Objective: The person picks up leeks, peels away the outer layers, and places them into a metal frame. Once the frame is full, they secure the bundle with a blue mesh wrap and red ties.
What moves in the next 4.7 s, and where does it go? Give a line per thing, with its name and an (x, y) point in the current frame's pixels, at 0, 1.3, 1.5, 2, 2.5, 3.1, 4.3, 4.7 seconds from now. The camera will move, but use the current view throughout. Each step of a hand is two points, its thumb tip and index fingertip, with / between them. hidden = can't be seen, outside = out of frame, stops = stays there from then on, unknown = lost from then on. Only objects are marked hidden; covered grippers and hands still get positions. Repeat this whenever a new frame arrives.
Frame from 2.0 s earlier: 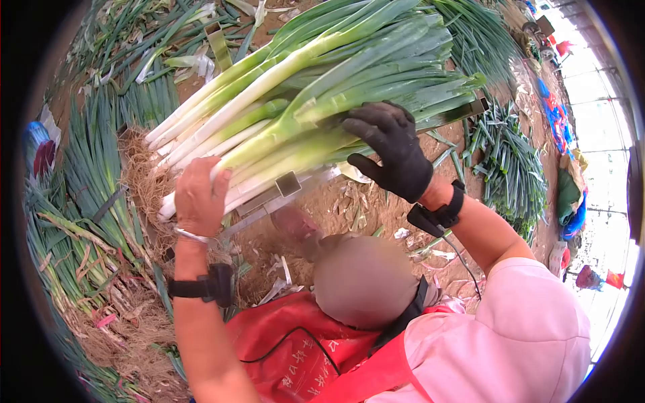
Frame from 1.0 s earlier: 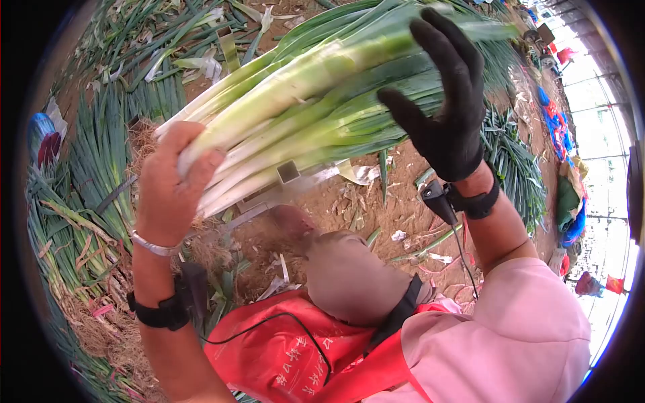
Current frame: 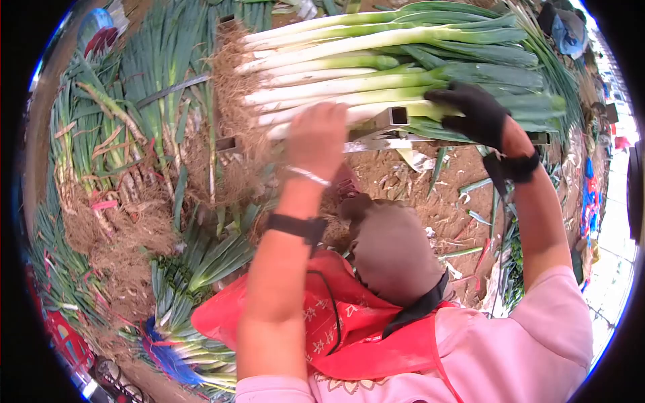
leek with long white stalk: (393, 38) (393, 38) (393, 38) (393, 38) (388, 44) (396, 84) hidden hidden
left hand: (337, 125)/(340, 109) (284, 128)/(281, 110) (284, 132)/(279, 109) (284, 127)/(282, 89) (285, 126)/(281, 89) (288, 130)/(276, 88) (246, 380)/(245, 394) (240, 375)/(239, 388)
right hand: (449, 121)/(429, 94) (450, 134)/(457, 106) (417, 113)/(420, 85) (381, 104)/(381, 82) (381, 49)/(367, 31) (382, 76)/(372, 71) (183, 235)/(170, 219) (178, 274)/(174, 257)

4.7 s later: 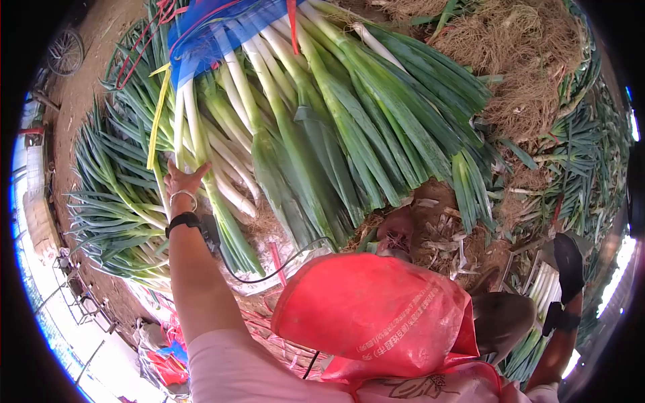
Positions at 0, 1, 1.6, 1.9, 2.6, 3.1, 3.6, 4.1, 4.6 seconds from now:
slender leek with dark leaves: hidden (261, 129) (344, 368) hidden hidden (559, 323) (568, 348) hidden hidden
curved leek with bushy roots: hidden (248, 125) (280, 369) hidden (557, 359) (580, 301) (570, 316) (573, 367) hidden
long white leek with roots: hidden (242, 117) (266, 378) hidden (560, 362) (583, 302) (576, 311) (586, 320) (593, 320)
left hand: (209, 170)/(168, 160) (277, 135)/(246, 137) outside/(331, 366) outside (545, 363)/(541, 356) (562, 324)/(560, 314) (576, 317)/(567, 312) (588, 321)/(586, 310) (595, 322)/(591, 315)
right hand: (562, 251)/(562, 237) (547, 267)/(549, 257) (545, 334)/(554, 317) unknown

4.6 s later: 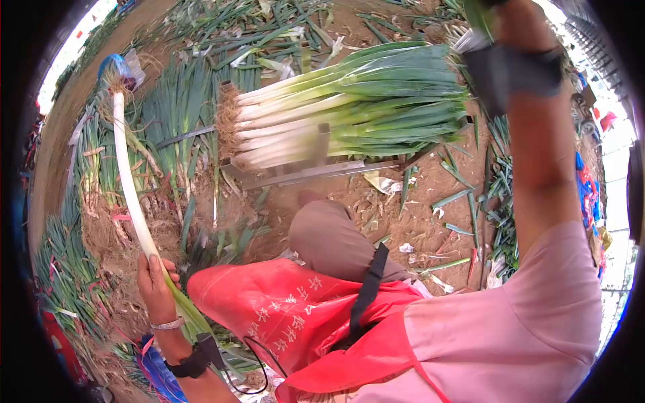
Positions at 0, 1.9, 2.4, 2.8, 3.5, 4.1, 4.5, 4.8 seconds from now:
long white leek with roots: (153, 257) (319, 19) (341, 105) (338, 116) hidden hidden hidden hidden
left hand: (149, 254)/(158, 250) (110, 0)/outside (273, 171)/(274, 170) (258, 154)/(255, 141) (246, 143)/(247, 141) (246, 124)/(246, 123) (252, 125)/(251, 124) (178, 198)/(175, 204)
right hand: outside (282, 23)/(255, 17) (358, 111)/(335, 96) (346, 136)/(331, 117) (364, 113)/(354, 97) (351, 110)/(343, 95) (339, 98)/(335, 70) (337, 74)/(327, 57)

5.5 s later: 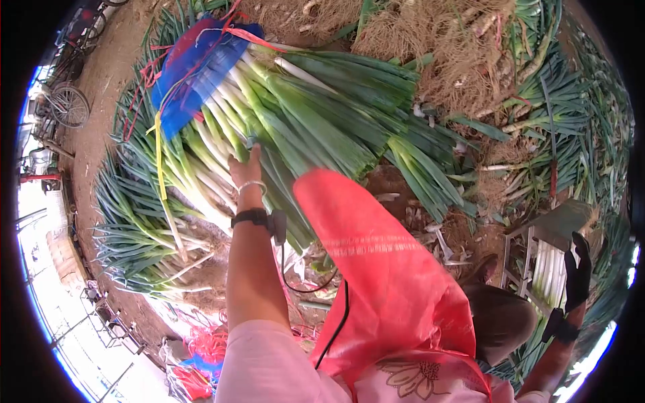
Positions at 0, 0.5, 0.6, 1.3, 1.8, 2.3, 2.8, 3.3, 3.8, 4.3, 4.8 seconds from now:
large leek with loose outer leaf: hidden (246, 129) (242, 131) (229, 256) hidden outside outside (515, 401) (543, 383) hidden (545, 394)
pair of thin leeks: hidden (253, 135) (249, 137) (241, 258) hidden (513, 399) (449, 380) (474, 392) stops
left hand: (259, 146)/(228, 156) (252, 117)/(217, 129) (250, 119)/(217, 130) (249, 276)/(238, 248) unknown
right hand: (570, 254)/(576, 235) (550, 238)/(552, 218) (548, 233)/(550, 214) (538, 253)/(543, 234) unknown

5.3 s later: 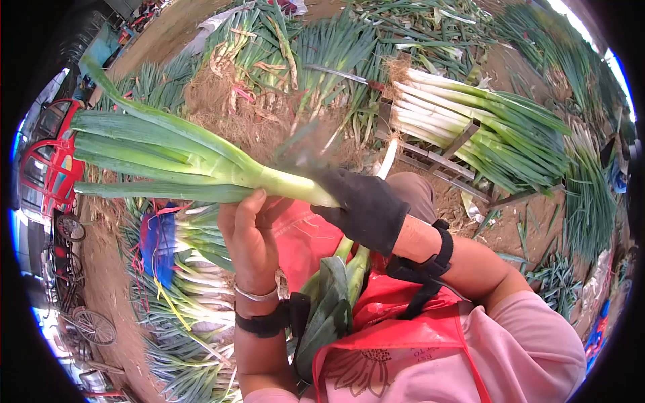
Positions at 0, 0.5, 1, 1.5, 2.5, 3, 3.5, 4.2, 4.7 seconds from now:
large leek with loose outer leaf: (277, 182) (291, 135) (274, 184) (264, 194) (175, 214) (225, 151) (282, 64) (414, 113) (452, 116)
left hand: (254, 188)/(255, 173) (249, 183)/(258, 179) (238, 161)/(277, 140) (198, 180)/(239, 171) (145, 217)/(153, 193) (192, 153)/(214, 118) (269, 35)/(277, 32) (405, 133)/(394, 104) (406, 132)/(412, 106)
right hand: (317, 209)/(313, 176) (322, 191)/(320, 178) (334, 173)/(322, 185) (336, 165)/(331, 149) outside (267, 173)/(260, 158) (466, 38)/(469, 2) (415, 89)/(414, 79) (483, 130)/(464, 102)

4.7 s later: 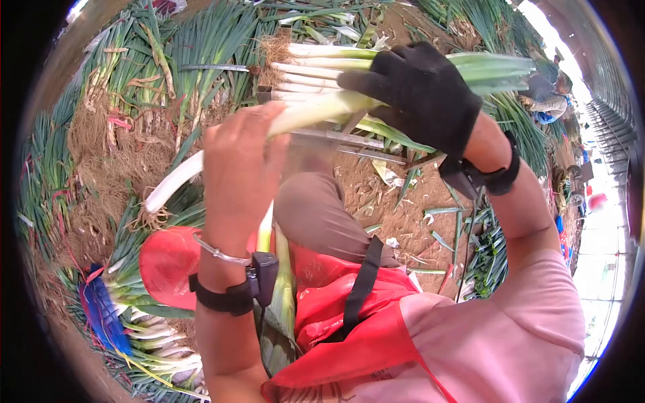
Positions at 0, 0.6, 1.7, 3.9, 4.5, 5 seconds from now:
large leek with loose outer leaf: (338, 104) (391, 98) (383, 130) hidden hidden hidden
pair of thin leeks: (274, 247) (272, 248) (275, 289) hidden (388, 81) (395, 67)
left hand: (278, 138)/(277, 101) (282, 206)/(262, 177) (276, 288)/(240, 252) unknown
right hand: (387, 107)/(355, 77) (400, 110)/(391, 94) (310, 214)/(302, 202) unknown

